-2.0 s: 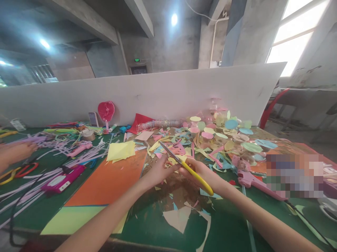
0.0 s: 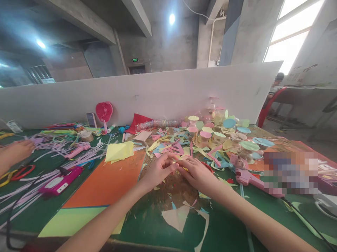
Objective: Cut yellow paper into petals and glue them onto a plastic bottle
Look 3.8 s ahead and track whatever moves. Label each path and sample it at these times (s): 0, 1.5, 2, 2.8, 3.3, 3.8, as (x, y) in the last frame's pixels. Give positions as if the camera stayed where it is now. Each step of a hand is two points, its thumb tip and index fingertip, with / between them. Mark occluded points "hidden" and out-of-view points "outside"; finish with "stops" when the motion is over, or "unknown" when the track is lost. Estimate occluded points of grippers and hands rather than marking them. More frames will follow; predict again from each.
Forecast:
small yellow paper square: (175, 163) (182, 160) (182, 161) (178, 156) (179, 158) (182, 163)
left hand: (177, 164)/(177, 162) (178, 167)/(180, 158) (181, 169)/(181, 159) (173, 158)/(176, 154) (172, 158)/(176, 152) (175, 160)/(178, 161)
right hand: (178, 168)/(177, 169) (182, 159)/(190, 164) (180, 159)/(192, 165) (180, 159)/(180, 160) (181, 160)/(177, 160) (180, 160)/(189, 168)

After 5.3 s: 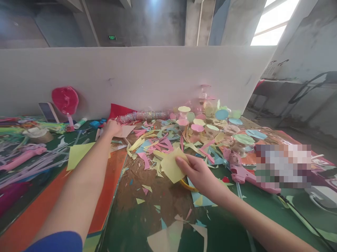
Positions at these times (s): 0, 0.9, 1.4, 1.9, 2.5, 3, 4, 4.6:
small yellow paper square: (174, 166) (172, 169) (173, 172) (164, 188) stops
clear plastic dome cup: hidden (118, 124) (130, 124) (172, 158) (163, 156) (164, 154) (163, 150) (158, 151)
pink hot glue gun: (247, 176) (247, 176) (247, 176) (247, 176) (247, 176) (247, 176) (235, 154) (192, 153)
left hand: (123, 124)/(119, 120) (123, 129)/(119, 124) (135, 128)/(132, 119) (171, 174)/(184, 166) (170, 166)/(165, 146) (169, 164)/(161, 146) (167, 156)/(165, 146) (161, 154)/(158, 147)
right hand: (176, 157)/(180, 170) (173, 164)/(186, 172) (171, 172)/(181, 175) (170, 167)/(170, 159) (195, 165)/(190, 158) unknown

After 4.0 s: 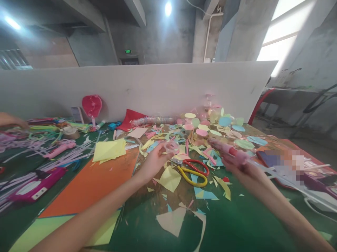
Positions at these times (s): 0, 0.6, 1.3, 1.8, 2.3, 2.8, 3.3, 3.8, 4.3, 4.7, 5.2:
clear plastic dome cup: (171, 148) (166, 150) (166, 150) (167, 150) (167, 150) (164, 149) (163, 149) (163, 149) (168, 150) (171, 153) (171, 153)
pink hot glue gun: (232, 153) (195, 151) (197, 150) (196, 151) (196, 150) (195, 150) (195, 152) (195, 153) (199, 149) stops
left hand: (174, 153)/(172, 146) (169, 152)/(166, 146) (169, 154)/(167, 150) (170, 154)/(167, 148) (169, 155)/(167, 148) (168, 152)/(165, 148) (167, 152)/(164, 146) (167, 152)/(164, 146) (169, 154)/(167, 146) (174, 160)/(172, 149) (173, 159)/(171, 148)
right hand: (221, 160)/(218, 156) (186, 154)/(196, 171) (187, 154)/(198, 170) (187, 154)/(199, 170) (188, 154)/(199, 170) (188, 157)/(197, 173) (188, 158)/(200, 174) (187, 159)/(199, 174) (191, 152)/(200, 169) (190, 154)/(200, 173) (190, 155)/(200, 172)

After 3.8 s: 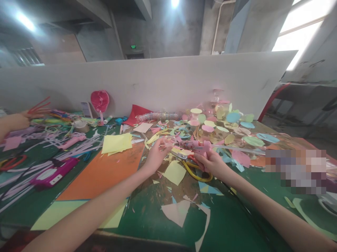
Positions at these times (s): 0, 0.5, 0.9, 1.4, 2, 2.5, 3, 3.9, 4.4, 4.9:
clear plastic dome cup: (168, 143) (173, 144) (176, 147) (176, 147) (173, 145) (175, 146) (175, 147) (175, 148) (166, 142) (161, 141)
pink hot glue gun: (200, 148) (205, 144) (204, 144) (204, 145) (204, 144) (203, 145) (203, 146) (202, 145) (213, 140) (227, 148)
left hand: (172, 146)/(169, 140) (174, 148)/(172, 141) (179, 154)/(177, 143) (178, 153)/(175, 143) (175, 149)/(173, 141) (177, 152)/(176, 145) (178, 152)/(176, 145) (178, 153)/(176, 145) (169, 143)/(167, 139) (165, 139)/(161, 135)
right hand: (192, 153)/(204, 169) (197, 146)/(205, 163) (195, 149)/(205, 168) (195, 149)/(205, 167) (195, 148)/(205, 166) (194, 151)/(206, 171) (194, 151)/(204, 170) (194, 151)/(205, 169) (201, 145)/(207, 158) (230, 157)/(230, 154)

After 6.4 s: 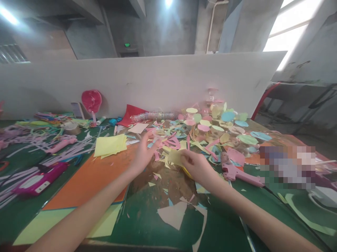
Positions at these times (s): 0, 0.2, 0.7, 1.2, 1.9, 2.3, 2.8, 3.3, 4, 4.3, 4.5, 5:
small yellow paper square: (176, 157) (187, 143) (182, 146) (171, 179) (171, 179) (171, 179) (171, 179) (171, 177) (171, 146) (174, 149) (178, 151) (178, 149)
clear plastic dome cup: (155, 142) (158, 140) (169, 149) (161, 142) (170, 174) (170, 174) (169, 175) (169, 173) (170, 147) (173, 151) (177, 153) (178, 151)
left hand: (159, 140)/(157, 133) (162, 142)/(160, 136) (172, 152)/(171, 143) (165, 144)/(165, 137) (169, 176)/(174, 168) (171, 179)/(175, 171) (170, 180)/(178, 171) (171, 177)/(178, 168) (167, 157)/(171, 146) (173, 160)/(174, 144) (176, 161)/(177, 149) (173, 156)/(168, 139)
right hand: (183, 158)/(180, 163) (193, 145)/(191, 149) (188, 148)/(183, 146) (178, 159)/(176, 167) (192, 147)/(188, 153) (192, 148)/(190, 155) (190, 149)/(186, 156) (186, 151)/(182, 157) (184, 146)/(180, 150) (176, 156)/(173, 148) (174, 158)/(173, 151) (176, 155)/(174, 148)

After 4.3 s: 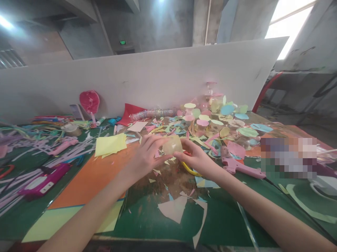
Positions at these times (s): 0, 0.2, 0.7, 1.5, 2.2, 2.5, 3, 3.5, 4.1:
left hand: (171, 156)/(171, 140) (174, 157)/(174, 145) (171, 152)/(165, 135) (170, 147)/(168, 143) (174, 155)/(173, 142) (174, 154)/(173, 144) (173, 153)/(172, 142) (174, 153)/(173, 147) (174, 152)/(169, 138)

